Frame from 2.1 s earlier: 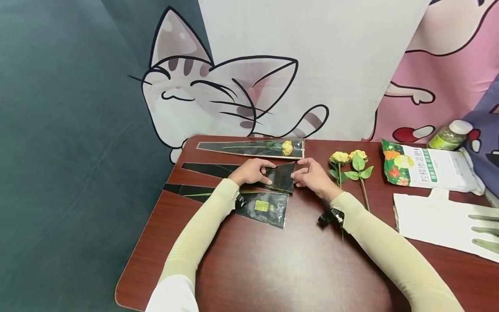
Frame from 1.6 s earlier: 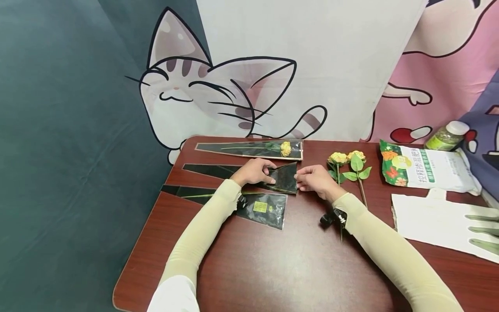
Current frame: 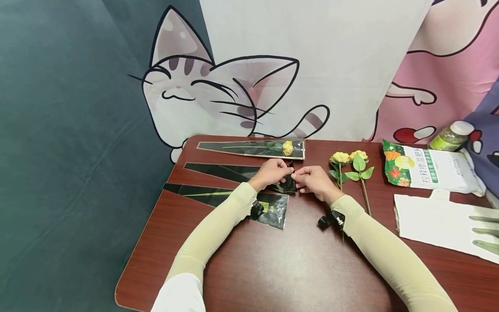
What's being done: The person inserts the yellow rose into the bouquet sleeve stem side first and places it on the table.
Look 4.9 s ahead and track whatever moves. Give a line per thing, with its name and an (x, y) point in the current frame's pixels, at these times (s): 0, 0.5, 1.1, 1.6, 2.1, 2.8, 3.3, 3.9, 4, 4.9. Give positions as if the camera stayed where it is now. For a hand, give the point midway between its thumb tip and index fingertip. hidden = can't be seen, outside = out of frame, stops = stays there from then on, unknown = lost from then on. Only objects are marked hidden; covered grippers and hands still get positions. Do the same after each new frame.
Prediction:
yellow rose with stem: (341, 180) (341, 180) (341, 180) (341, 180) (341, 180) (341, 180) (341, 180) (336, 183) (335, 183) (335, 169)
right hand: (292, 177) (296, 176) (298, 179) (297, 177) (309, 175) (333, 187) (343, 196) (339, 206) (339, 206) (333, 189)

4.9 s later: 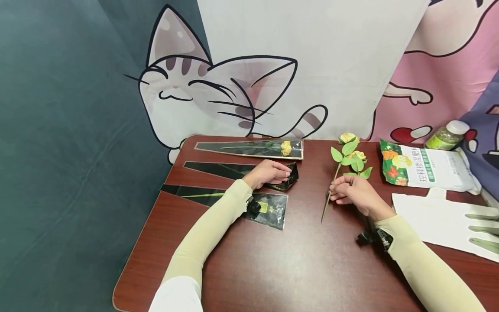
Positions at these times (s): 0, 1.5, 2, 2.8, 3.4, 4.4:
yellow rose with stem: (338, 170) (328, 146) (330, 146) (329, 149) (327, 153) (320, 157)
left hand: (291, 173) (292, 174) (291, 173) (293, 171) (297, 168) (299, 164)
right hand: (332, 188) (318, 154) (318, 154) (315, 157) (312, 160) (306, 160)

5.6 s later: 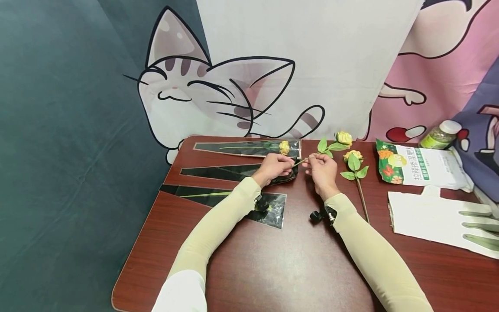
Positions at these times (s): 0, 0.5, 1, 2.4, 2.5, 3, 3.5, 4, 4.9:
yellow rose with stem: (311, 157) (309, 159) (306, 161) (302, 161) (300, 161) (308, 161) (307, 159) (304, 161) (304, 162)
right hand: (311, 155) (310, 157) (306, 160) (309, 157) (308, 157) (301, 162) (303, 158) (310, 155) (306, 159)

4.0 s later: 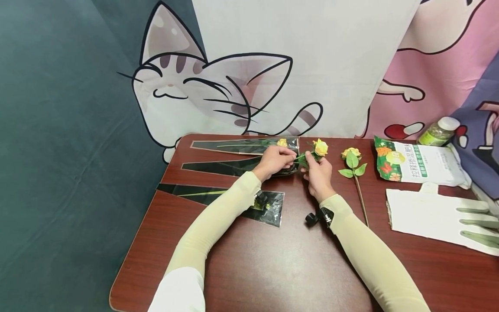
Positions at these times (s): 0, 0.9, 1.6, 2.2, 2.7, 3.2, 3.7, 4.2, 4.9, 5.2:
right hand: (308, 153) (303, 157) (300, 156) (309, 151) (308, 153) (304, 155) (300, 156) (298, 158) (292, 160) (291, 162)

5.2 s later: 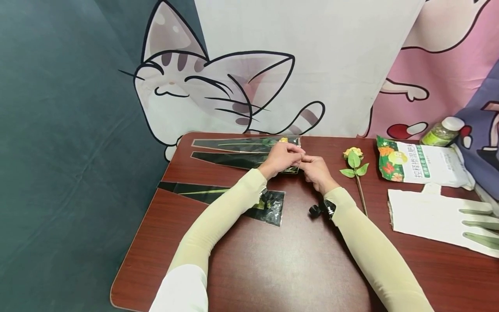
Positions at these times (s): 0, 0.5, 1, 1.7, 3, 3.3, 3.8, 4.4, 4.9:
black bouquet sleeve with gold label: (219, 194) (219, 194) (219, 194) (219, 194) (233, 205) (239, 206) (233, 192) stops
left hand: (303, 154) (302, 152) (299, 152) (278, 162) (263, 194) (268, 197) (277, 200) (280, 200) (281, 198)
right hand: (292, 161) (297, 158) (303, 156) (296, 160) (298, 182) (293, 189) (294, 201) (291, 199) (300, 198)

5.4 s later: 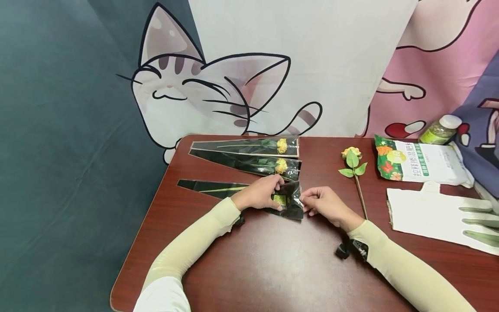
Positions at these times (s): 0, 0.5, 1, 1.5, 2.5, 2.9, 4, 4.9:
right hand: (299, 201) (296, 200) (293, 201) (292, 199) (296, 201) (297, 198) (315, 196) (362, 194)

